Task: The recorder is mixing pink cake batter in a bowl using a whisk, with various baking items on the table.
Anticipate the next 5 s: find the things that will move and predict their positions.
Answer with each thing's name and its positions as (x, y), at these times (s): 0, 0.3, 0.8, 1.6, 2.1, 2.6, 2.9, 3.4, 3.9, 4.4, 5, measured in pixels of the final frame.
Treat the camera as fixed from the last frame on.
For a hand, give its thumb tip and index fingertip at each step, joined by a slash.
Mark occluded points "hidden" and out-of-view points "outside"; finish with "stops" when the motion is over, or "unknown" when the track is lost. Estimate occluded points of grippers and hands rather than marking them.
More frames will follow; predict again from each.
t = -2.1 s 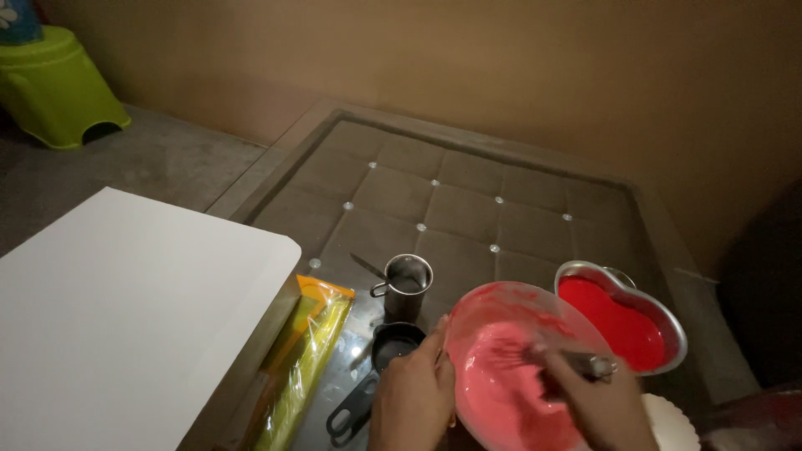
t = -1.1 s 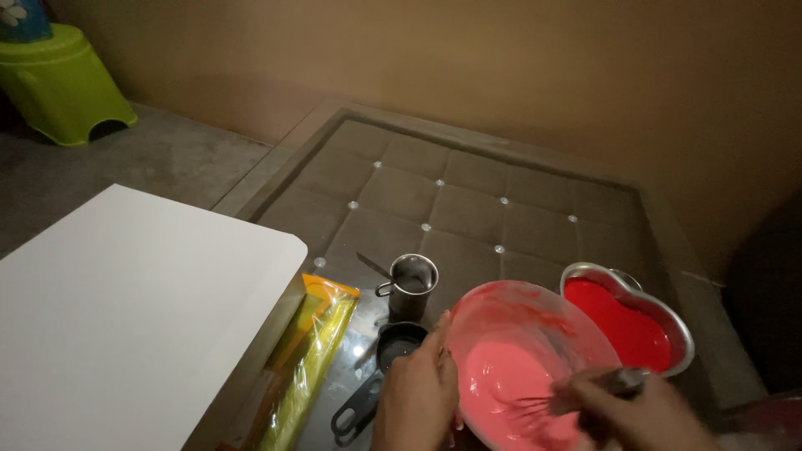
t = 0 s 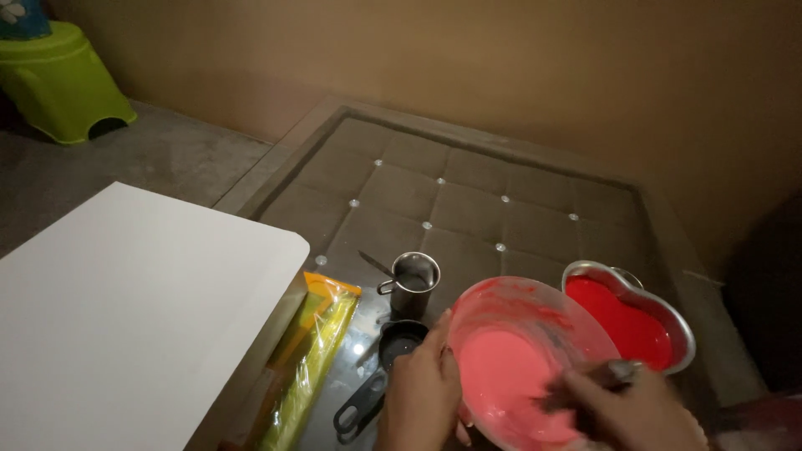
metal whisk: (570, 392) (561, 347) (562, 359) (534, 366) (545, 361) (545, 369) (595, 349) (564, 360) (539, 371) (543, 396) (589, 403)
right hand: (561, 373)/(565, 385) (551, 350)/(554, 337) (551, 352)/(557, 351) (538, 359)/(539, 366) (548, 350)/(542, 360) (555, 347)/(539, 363) (631, 338)/(594, 346) (558, 352)/(559, 361) (553, 370)/(545, 375) (558, 379)/(553, 384) (578, 390)/(573, 390)

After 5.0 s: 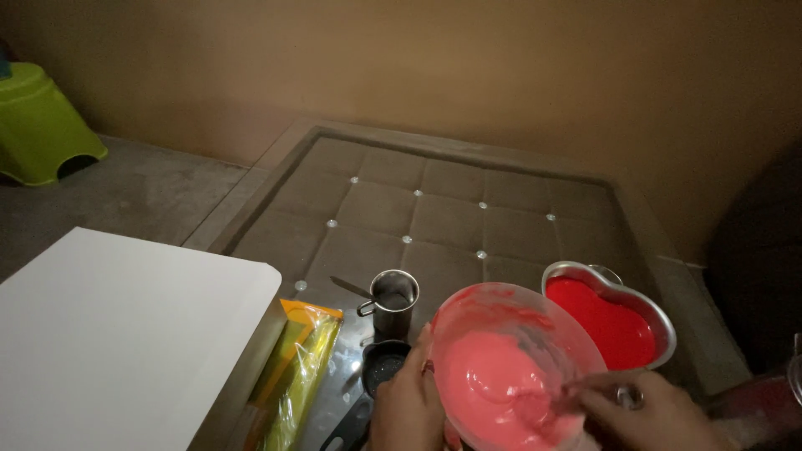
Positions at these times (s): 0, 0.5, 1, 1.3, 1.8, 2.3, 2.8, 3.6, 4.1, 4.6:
metal whisk: (574, 401) (566, 360) (555, 362) (539, 409) (567, 373) (566, 380) (570, 370) (536, 386) (530, 385) (539, 380)
right hand: (561, 389)/(558, 389) (568, 371)/(564, 369) (550, 371)/(549, 369) (546, 396)/(536, 392) (561, 372)/(562, 368) (563, 371)/(560, 374) (570, 367)/(571, 369) (541, 379)/(532, 373) (546, 382)/(535, 370) (564, 358)/(554, 360)

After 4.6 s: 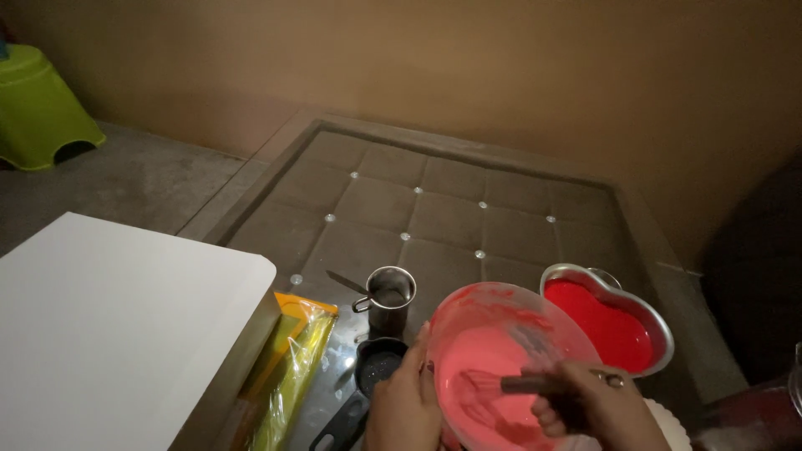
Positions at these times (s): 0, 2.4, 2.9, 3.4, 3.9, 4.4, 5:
translucent mixing bowl of pink batter: (516, 370) (496, 367) stops
small food colouring bottle: hidden hidden hidden (685, 402) (514, 360) (527, 343) (509, 338)
clear plastic bottle cap: hidden hidden outside (677, 424) (480, 328) (497, 335) (485, 314)
right hand: (558, 363)/(548, 364) (693, 443)/(682, 422) (694, 445)/(686, 431) (685, 391)/(667, 386) (537, 359)/(507, 339) (556, 347)/(530, 345) (528, 344)/(510, 327)

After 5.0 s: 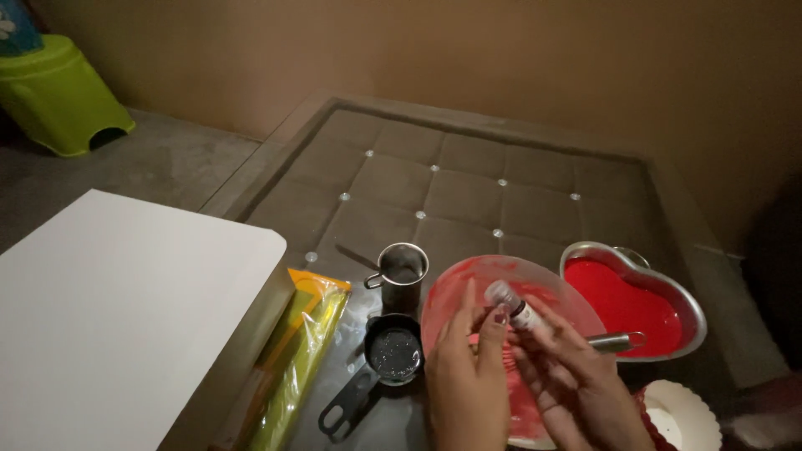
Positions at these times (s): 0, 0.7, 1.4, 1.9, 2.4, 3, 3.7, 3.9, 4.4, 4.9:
small food colouring bottle: (528, 319) (496, 338) (499, 339) (502, 340) (504, 342) (489, 342) (495, 345) (495, 338) (520, 314) (552, 310)
clear plastic bottle cap: (500, 294) (517, 325) (518, 333) (520, 337) (523, 340) (518, 326) (530, 335) (529, 316) (484, 293) (518, 312)
left hand: (497, 316)/(480, 288) (508, 348)/(493, 317) (507, 348)/(497, 319) (505, 353)/(501, 323) (507, 353)/(506, 326) (497, 336)/(487, 312) (504, 340)/(492, 319) (508, 334)/(489, 312) (495, 330)/(465, 297) (420, 302)/(433, 290)
right hand: (546, 326)/(528, 309) (540, 339)/(557, 281) (529, 343)/(552, 278) (524, 343)/(554, 299) (540, 339)/(568, 293) (541, 314)/(567, 280) (566, 315)/(588, 280) (587, 310)/(572, 296) (531, 334)/(519, 319) (563, 314)/(549, 301)

